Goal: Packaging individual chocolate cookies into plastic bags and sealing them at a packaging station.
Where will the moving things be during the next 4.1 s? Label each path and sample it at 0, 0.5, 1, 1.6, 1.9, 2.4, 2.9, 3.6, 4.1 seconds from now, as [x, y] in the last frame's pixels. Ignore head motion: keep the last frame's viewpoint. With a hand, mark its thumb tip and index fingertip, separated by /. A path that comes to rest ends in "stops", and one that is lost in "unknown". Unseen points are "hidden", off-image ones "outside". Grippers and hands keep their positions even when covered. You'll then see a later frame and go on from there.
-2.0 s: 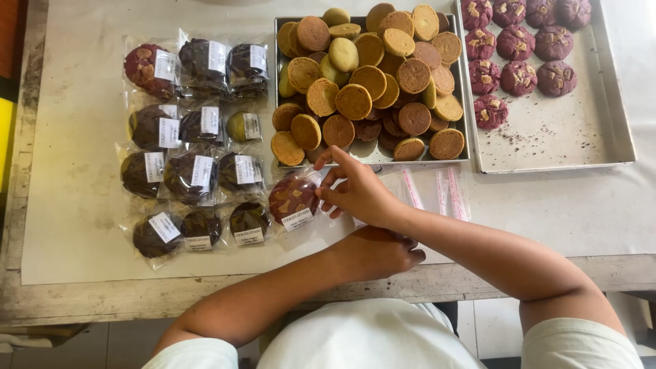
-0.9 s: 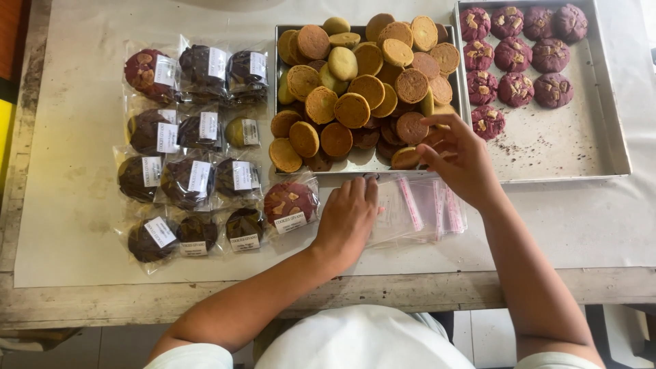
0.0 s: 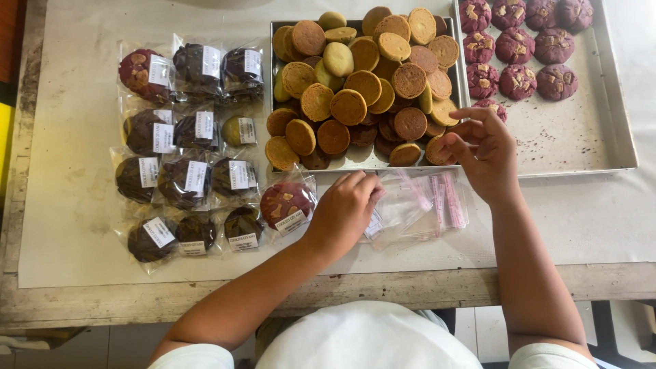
clear plastic bag with label: [398, 204] [406, 189] [414, 186] [408, 185] [402, 182] [400, 183] [397, 187] [400, 182] [396, 186]
left hand: [381, 193]/[378, 189] [383, 184]/[394, 171] [387, 197]/[408, 172] [382, 184]/[393, 177] [384, 184]/[389, 176] [383, 182]/[384, 165] [388, 192]/[390, 171] [376, 175]/[390, 167] [371, 174]/[387, 159]
right hand: [447, 137]/[451, 117] [494, 146]/[470, 113] [490, 139]/[481, 106] [400, 184]/[404, 180] [399, 179]/[402, 175] [409, 173]/[405, 172] [386, 204]/[387, 188] [392, 192]/[383, 174] [389, 202]/[372, 185]

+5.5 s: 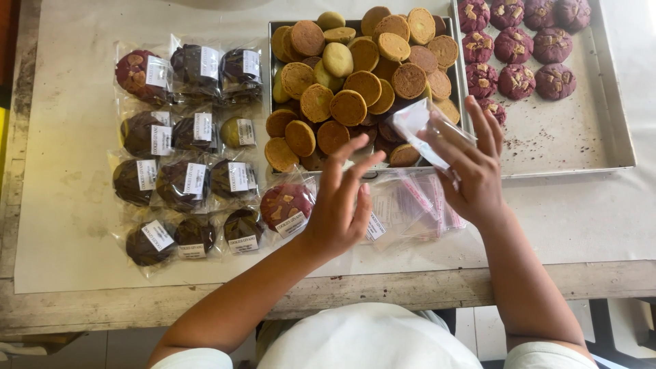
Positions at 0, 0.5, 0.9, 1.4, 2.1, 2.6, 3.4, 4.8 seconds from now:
clear plastic bag with label: [432, 136] [397, 169] [389, 168] [389, 170] [390, 172] [390, 174] [392, 178] [396, 190]
left hand: [360, 183]/[382, 152] [370, 177]/[384, 150] [349, 167]/[368, 137] [345, 167]/[367, 137] [365, 175]/[386, 156] [375, 176]/[390, 153] [376, 171]/[386, 167] [379, 179]/[389, 179]
right hand: [440, 154]/[422, 135] [396, 184]/[378, 181] [398, 180]/[373, 169] [392, 187]/[379, 177] [394, 188]/[372, 179] [390, 193]/[373, 185] [384, 202]/[377, 189] [495, 123]/[503, 105]

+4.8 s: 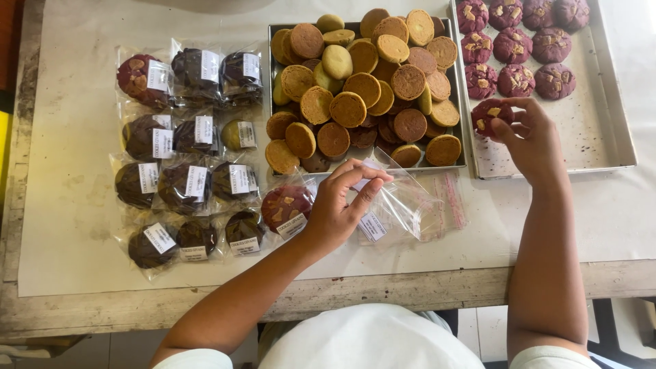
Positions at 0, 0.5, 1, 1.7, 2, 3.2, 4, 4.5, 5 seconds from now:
red cookie with almond flakes: [492, 117] [537, 94] [525, 100] [521, 109] [528, 113] [526, 103] [527, 95] [538, 93] [548, 91]
right hand: [494, 124]/[502, 106] [539, 86]/[553, 69] [533, 107]/[544, 91] [551, 95]/[538, 94] [510, 111]/[534, 100] [556, 97]/[547, 95] [525, 112]/[535, 82] [541, 103]/[542, 96] [554, 103]/[549, 99]

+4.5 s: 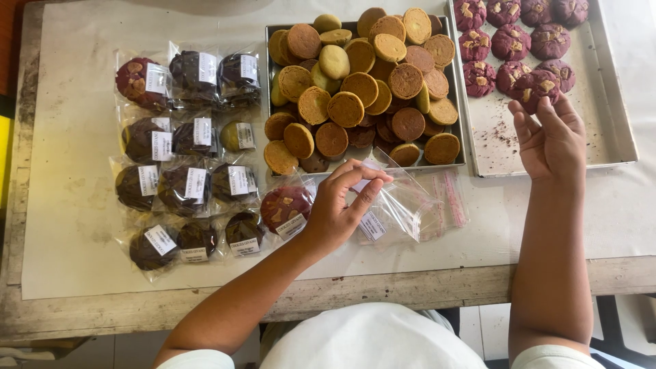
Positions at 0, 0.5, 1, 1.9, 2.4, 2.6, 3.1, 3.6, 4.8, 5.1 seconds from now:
clear plastic bag with label: [395, 192] [395, 192] [395, 192] [395, 193] [395, 193] [396, 194] [395, 190] [362, 158] [372, 162] [375, 163]
red cookie with almond flakes: [536, 90] [546, 88] [541, 89] [554, 86] [541, 98] [546, 97] [535, 98] [422, 162] [391, 168] [386, 169]
left hand: [379, 183]/[388, 181] [378, 183]/[389, 181] [379, 183]/[388, 181] [379, 184]/[390, 182] [380, 184]/[391, 182] [380, 185]/[391, 184] [375, 180]/[384, 178] [346, 158]/[356, 150] [360, 165]/[369, 149] [362, 167]/[369, 143]
right hand: [540, 100]/[540, 93] [552, 100]/[547, 96] [540, 101]/[543, 89] [596, 88]/[557, 80] [548, 106]/[591, 78] [551, 101]/[549, 93] [537, 108]/[543, 85] [422, 171]/[439, 138] [402, 172]/[413, 152] [397, 172]/[402, 153]

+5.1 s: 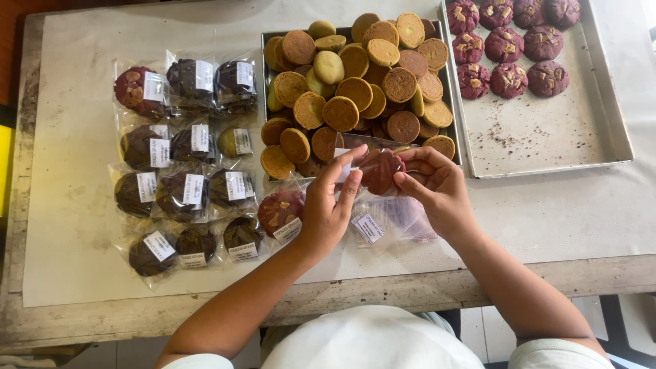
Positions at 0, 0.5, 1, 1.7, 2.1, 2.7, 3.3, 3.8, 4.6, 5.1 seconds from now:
clear plastic bag with label: [371, 165] [373, 168] [372, 169] [373, 169] [373, 169] [374, 170] [376, 170] [377, 175] [393, 195] [387, 181]
red cookie with almond flakes: [382, 171] [378, 171] [374, 172] [373, 170] [374, 170] [375, 172] [373, 171] [370, 176] [392, 196] [387, 187]
left hand: [357, 170]/[365, 146] [348, 171]/[351, 142] [351, 168]/[366, 151] [358, 171]/[364, 150] [345, 168]/[364, 156] [346, 165]/[367, 151] [359, 171]/[378, 169] [363, 175]/[378, 170] [385, 197]/[393, 194] [376, 182]/[381, 181]
right hand: [393, 174]/[398, 155] [399, 171]/[393, 155] [394, 172]/[388, 157] [393, 174]/[391, 152] [396, 174]/[392, 155] [395, 174]/[396, 157] [391, 169]/[390, 152] [467, 148]/[459, 140] [408, 186]/[410, 186] [404, 166]/[409, 142]

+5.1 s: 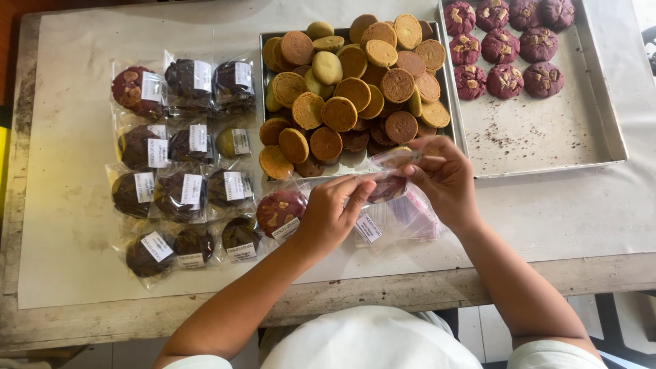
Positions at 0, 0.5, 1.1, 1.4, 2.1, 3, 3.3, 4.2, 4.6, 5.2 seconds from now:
clear plastic bag with label: [385, 181] [379, 178] [380, 171] [382, 179] [394, 195] [405, 199] [560, 187] [545, 191] stops
red cookie with almond flakes: [385, 188] [381, 185] [380, 176] [383, 183] [394, 193] [405, 199] [560, 185] [544, 189] stops
left hand: [375, 183]/[380, 182] [363, 179]/[346, 140] [370, 184]/[372, 162] [367, 182]/[367, 165] [372, 183]/[368, 202] [394, 213]/[383, 211] [388, 209]/[385, 195] [378, 243]/[366, 214] [369, 224]/[373, 208] [373, 209]/[378, 172]
right hand: [402, 166]/[407, 143] [402, 171]/[396, 166] [396, 175]/[397, 161] [396, 170]/[396, 159] [410, 165]/[410, 182] [417, 210]/[409, 152] [575, 192]/[608, 151] [554, 155]/[602, 129] [410, 146]/[418, 117] [405, 150]/[410, 130]

